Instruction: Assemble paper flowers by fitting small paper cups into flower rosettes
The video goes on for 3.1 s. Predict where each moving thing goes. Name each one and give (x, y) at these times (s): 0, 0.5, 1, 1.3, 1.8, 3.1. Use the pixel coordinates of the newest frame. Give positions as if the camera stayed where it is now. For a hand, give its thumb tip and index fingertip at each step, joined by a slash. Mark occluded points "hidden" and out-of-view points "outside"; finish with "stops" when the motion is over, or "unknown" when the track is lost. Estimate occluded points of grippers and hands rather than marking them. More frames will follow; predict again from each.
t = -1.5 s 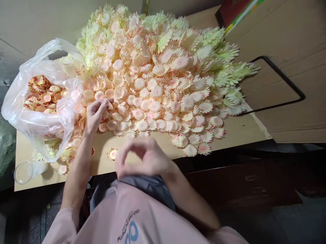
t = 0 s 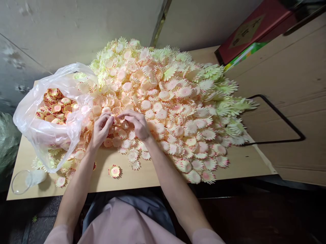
small stack of peach paper flower cups: (113, 117) (109, 121) (115, 122) (117, 123) hidden (118, 124)
right hand: (124, 116)/(120, 120) (138, 103)/(138, 105) (122, 115)/(127, 119) (122, 115)/(128, 122) (135, 108)/(136, 105) (122, 123)/(123, 127)

